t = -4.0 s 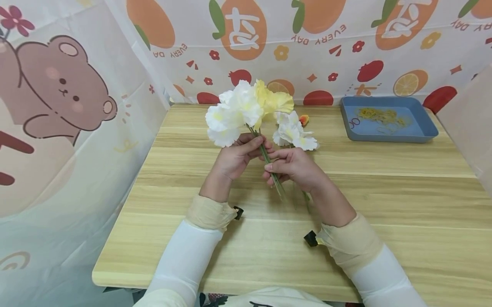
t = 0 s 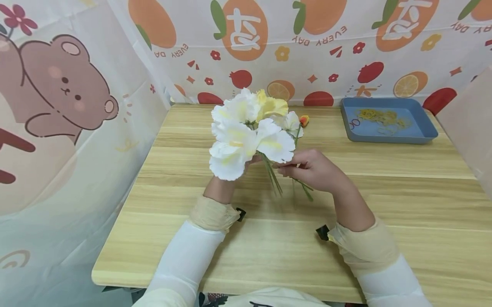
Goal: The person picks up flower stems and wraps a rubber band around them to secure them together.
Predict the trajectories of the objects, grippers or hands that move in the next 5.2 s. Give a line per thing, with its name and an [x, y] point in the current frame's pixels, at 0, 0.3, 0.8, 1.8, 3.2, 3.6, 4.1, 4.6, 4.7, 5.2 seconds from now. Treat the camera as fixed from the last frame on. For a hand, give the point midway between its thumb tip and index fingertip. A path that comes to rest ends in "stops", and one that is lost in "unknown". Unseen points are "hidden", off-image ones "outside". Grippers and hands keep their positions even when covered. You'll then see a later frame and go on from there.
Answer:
bunch of white and yellow flowers: [248, 118] [250, 124] [254, 127] [249, 122] [260, 124] [259, 125] [249, 123] stops
white flower stem: [251, 151] [267, 136] [272, 129] [286, 117] [267, 121] hidden hidden hidden hidden hidden
left hand: [240, 139] [252, 140] [260, 143] [250, 137] [258, 139] [258, 140] [251, 135] [248, 132] stops
right hand: [267, 170] [267, 162] [266, 157] [268, 151] [258, 160] [258, 161] [251, 161] stops

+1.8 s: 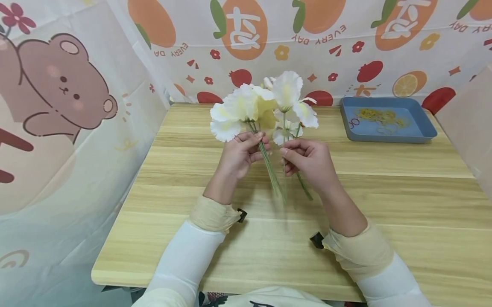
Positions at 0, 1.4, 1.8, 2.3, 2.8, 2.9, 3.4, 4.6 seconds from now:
bunch of white and yellow flowers: [249, 121] [260, 123] [259, 124] [249, 121] [247, 120] [246, 120] [246, 121] [248, 118]
white flower stem: [286, 115] [267, 119] hidden hidden hidden hidden hidden hidden
right hand: [268, 150] [258, 159] [258, 160] [251, 160] [253, 157] [253, 156] [254, 157] [259, 158]

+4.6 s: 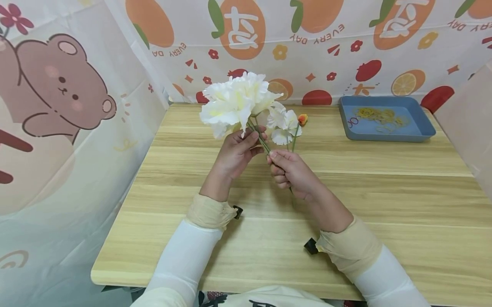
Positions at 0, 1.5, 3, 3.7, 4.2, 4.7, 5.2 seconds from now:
white flower stem: [285, 134] [285, 134] [285, 134] [292, 111] [311, 95] [270, 112] [268, 113]
right hand: [257, 158] [247, 160] [276, 165] [278, 145] [280, 139] [258, 149] [257, 144]

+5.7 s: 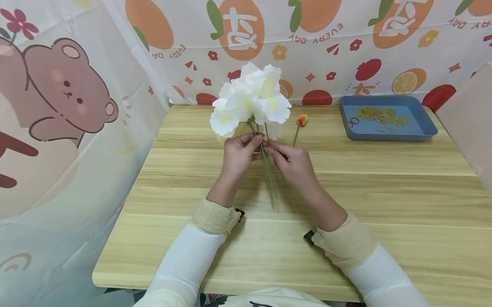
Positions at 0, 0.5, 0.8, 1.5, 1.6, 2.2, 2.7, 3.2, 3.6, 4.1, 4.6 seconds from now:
left hand: [252, 136] [251, 136] [252, 136] [253, 138] [252, 137] [246, 132] [248, 133] [250, 135] [249, 138] [242, 133] [244, 134]
right hand: [255, 146] [252, 152] [250, 155] [252, 157] [251, 157] [244, 163] [247, 165] [250, 166] [247, 169] [269, 149] [283, 170]

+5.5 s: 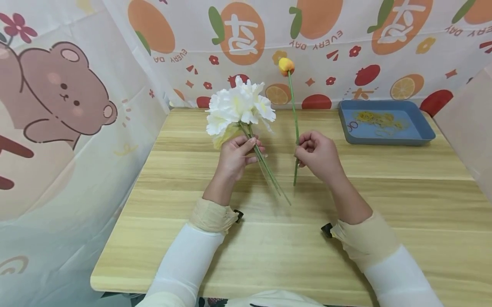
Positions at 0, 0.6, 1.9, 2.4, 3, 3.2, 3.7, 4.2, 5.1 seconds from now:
bunch of white and yellow flowers: [243, 123] [242, 124] [249, 125] [244, 123] [252, 123] [253, 125] [256, 128] [250, 127] [249, 126]
orange tulip stem: [295, 118] [260, 133] [259, 136] [255, 135] [265, 132] [267, 132] [270, 132] [270, 129] [266, 127]
left hand: [244, 139] [243, 139] [250, 141] [247, 137] [254, 138] [256, 140] [259, 141] [256, 140] [255, 142]
right hand: [285, 148] [257, 161] [252, 160] [257, 159] [256, 171] [260, 172] [261, 173] [309, 134] [379, 130]

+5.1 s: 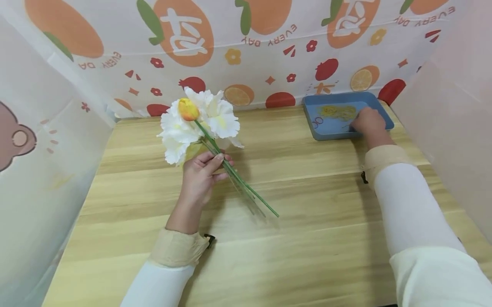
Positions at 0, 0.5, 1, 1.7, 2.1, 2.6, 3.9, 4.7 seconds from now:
bunch of white and yellow flowers: [203, 137] [208, 137] [207, 137] [209, 138] [213, 139] [218, 140] [174, 132] [199, 137]
orange tulip stem: [215, 146] [219, 148] [219, 147] [221, 149] [223, 150] [229, 153] [190, 141] [214, 146]
yellow rubber band: [350, 125] [338, 110] [266, 184] [255, 196] [252, 189] [241, 173] [228, 170] [220, 193]
left hand: [212, 156] [215, 155] [215, 155] [214, 156] [217, 157] [222, 159] [186, 138] [205, 146]
right hand: [342, 126] [325, 106] [255, 179] [243, 196] [240, 189] [231, 173] [213, 183] [202, 216]

